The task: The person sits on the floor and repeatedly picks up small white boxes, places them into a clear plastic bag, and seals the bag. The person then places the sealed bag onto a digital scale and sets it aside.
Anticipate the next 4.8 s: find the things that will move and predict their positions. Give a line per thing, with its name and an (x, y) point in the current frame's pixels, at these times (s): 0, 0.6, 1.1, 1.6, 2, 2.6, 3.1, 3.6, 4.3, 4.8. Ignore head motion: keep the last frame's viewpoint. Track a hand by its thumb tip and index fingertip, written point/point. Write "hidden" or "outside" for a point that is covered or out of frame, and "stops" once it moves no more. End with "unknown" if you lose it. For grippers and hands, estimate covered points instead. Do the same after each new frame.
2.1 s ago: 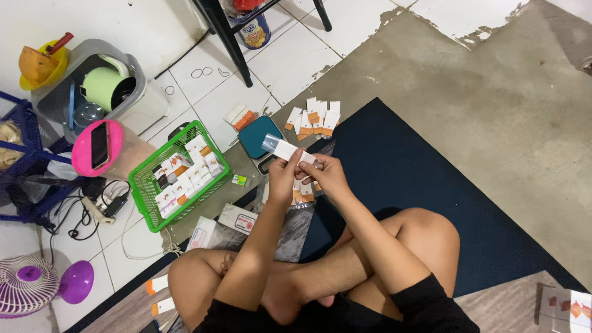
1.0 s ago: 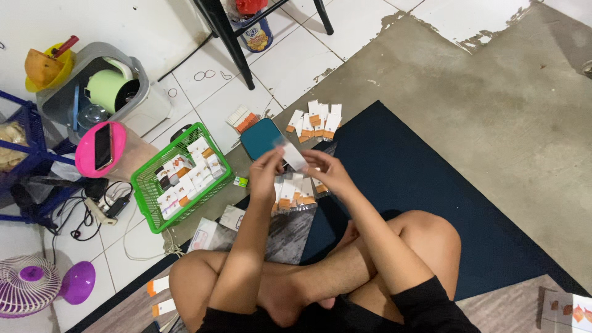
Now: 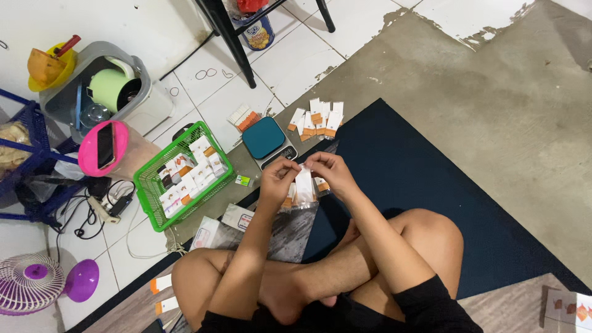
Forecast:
white and orange packet in clear bag: (303, 185) (302, 180) (309, 181) (294, 183) (307, 184) (316, 185) (324, 186) (311, 185) (321, 114) (321, 114)
white and orange packet in clear bag: (321, 182) (321, 182) (321, 182) (321, 182) (321, 182) (321, 182) (321, 182) (321, 182) (321, 182) (318, 170)
small metal stapler: hidden hidden hidden (332, 169) (339, 168) (344, 168) (349, 166) (381, 150) (339, 169) (342, 180)
left hand: (299, 167)/(300, 168) (305, 167)/(302, 165) (310, 174)/(308, 172) (296, 174)/(293, 173) (314, 181)/(314, 179) (327, 180)/(326, 178) (334, 180)/(333, 177) (324, 188)/(316, 184) (328, 183)/(316, 186) (317, 179)/(312, 176)
right hand: (306, 164)/(305, 162) (306, 163)/(312, 158) (320, 151)/(319, 152) (324, 164)/(327, 169) (349, 148)/(337, 160) (349, 148)/(341, 163) (356, 145)/(348, 164) (398, 133)/(384, 144) (332, 163)/(338, 162) (337, 181)/(344, 176)

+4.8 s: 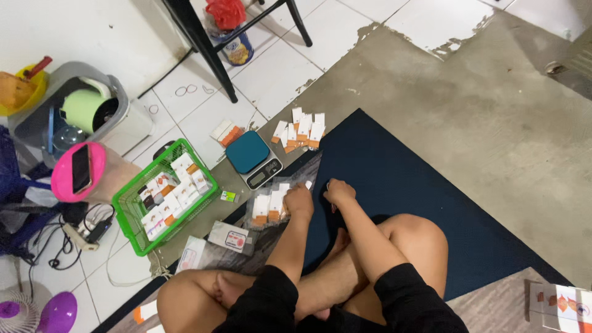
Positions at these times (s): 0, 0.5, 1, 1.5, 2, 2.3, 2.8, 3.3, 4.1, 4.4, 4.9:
white and orange packet in clear bag: (306, 188) (280, 171) (272, 189) (271, 204) (269, 204) (263, 202) (263, 200) (270, 199) (279, 191) stops
small metal stapler: (330, 192) (331, 196) (332, 201) (335, 211) stops
left hand: (305, 193)/(300, 190) (293, 170)/(285, 165) (286, 180)/(284, 178) (281, 210)/(273, 189) (279, 212)/(269, 189) (272, 205)/(262, 190) (273, 200)/(262, 190) (284, 202)/(269, 183) (259, 192)/(260, 189) (266, 194)/(268, 193) (266, 195)/(266, 196)
right hand: (325, 194)/(331, 189) (304, 169)/(303, 165) (288, 185)/(285, 182) (282, 195)/(279, 198) (284, 194)/(278, 197) (285, 195)/(278, 195) (279, 205)/(276, 178) (285, 189)/(279, 180) (289, 182)/(287, 178) stops

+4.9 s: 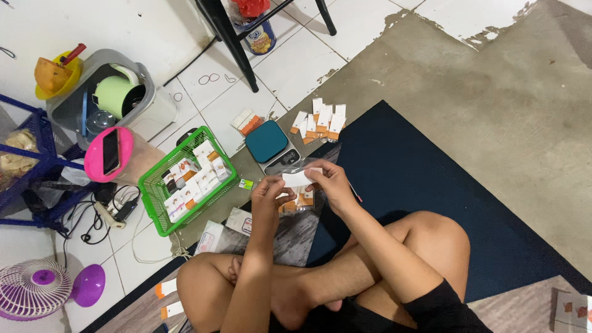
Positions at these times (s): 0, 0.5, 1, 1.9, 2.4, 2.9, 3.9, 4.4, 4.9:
white and orange packet in clear bag: (300, 178) (295, 182) (294, 178) (299, 189) (288, 174) (284, 171) (287, 167) (304, 192) (304, 194)
left hand: (283, 182)/(283, 183) (290, 179)/(287, 176) (286, 174)/(284, 171) (281, 192)/(286, 188) (285, 172)/(274, 162) (299, 172)/(295, 176) (272, 161)/(273, 161) (299, 177)/(297, 173) (299, 177)/(298, 177)
right hand: (306, 171)/(304, 168) (302, 176)/(304, 174) (305, 172)/(302, 164) (317, 183)/(308, 182) (305, 179)/(303, 168) (297, 179)/(294, 176) (294, 187)/(293, 168) (301, 175)/(300, 169) (305, 175)/(303, 173)

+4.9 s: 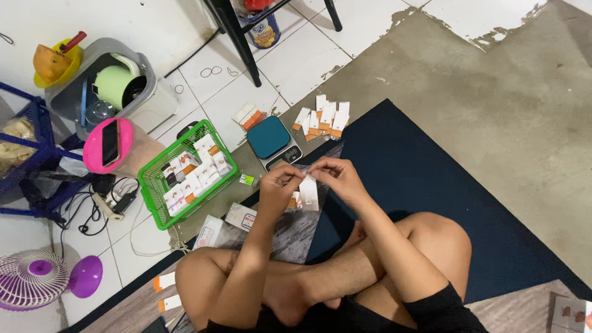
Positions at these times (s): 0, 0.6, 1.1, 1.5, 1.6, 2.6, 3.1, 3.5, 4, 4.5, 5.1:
white and orange packet in clear bag: (308, 191) (308, 184) (311, 184) (305, 186) (305, 186) (323, 189) (326, 189) (331, 188) (317, 186) (311, 173) (318, 105)
small metal stapler: hidden hidden hidden (341, 188) (341, 191) (345, 173) (350, 171) (353, 167) (342, 169) (360, 161) (341, 167)
left hand: (303, 174)/(302, 174) (312, 173)/(310, 171) (312, 173)/(313, 173) (309, 180)/(307, 178) (308, 179)/(306, 177) (327, 185)/(328, 184) (331, 184)/(333, 181) (335, 184)/(336, 181) (318, 178)/(319, 177) (316, 179)/(310, 175) (311, 168)/(301, 164)
right hand: (310, 172)/(307, 171) (310, 168)/(315, 158) (309, 167)/(309, 165) (338, 184)/(346, 180) (338, 184)/(342, 190) (354, 152)/(344, 165) (356, 150)/(348, 166) (360, 147)/(352, 164) (320, 170)/(320, 169) (342, 151)/(339, 151) (333, 178)/(336, 167)

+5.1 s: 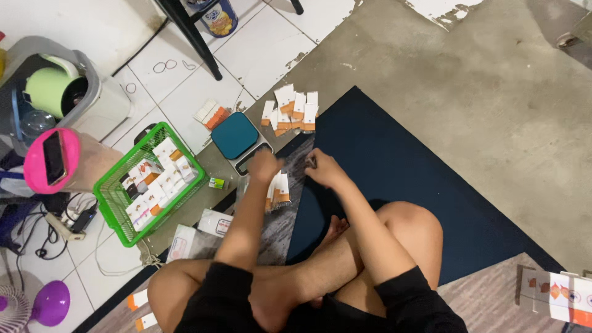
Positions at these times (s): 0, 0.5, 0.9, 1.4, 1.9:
white and orange packet in clear bag: (249, 199) (249, 199) (245, 196) (243, 208) (241, 210)
small metal stapler: (312, 163) (304, 208) stops
left hand: (282, 164)/(272, 160) (273, 191)/(263, 182) (256, 186)/(254, 187) (257, 179)/(255, 180) (271, 195)/(262, 193)
right hand: (305, 174)/(308, 161) (297, 189)/(299, 178) (292, 186)/(296, 177) (269, 184)/(268, 180) (271, 177)/(272, 176)

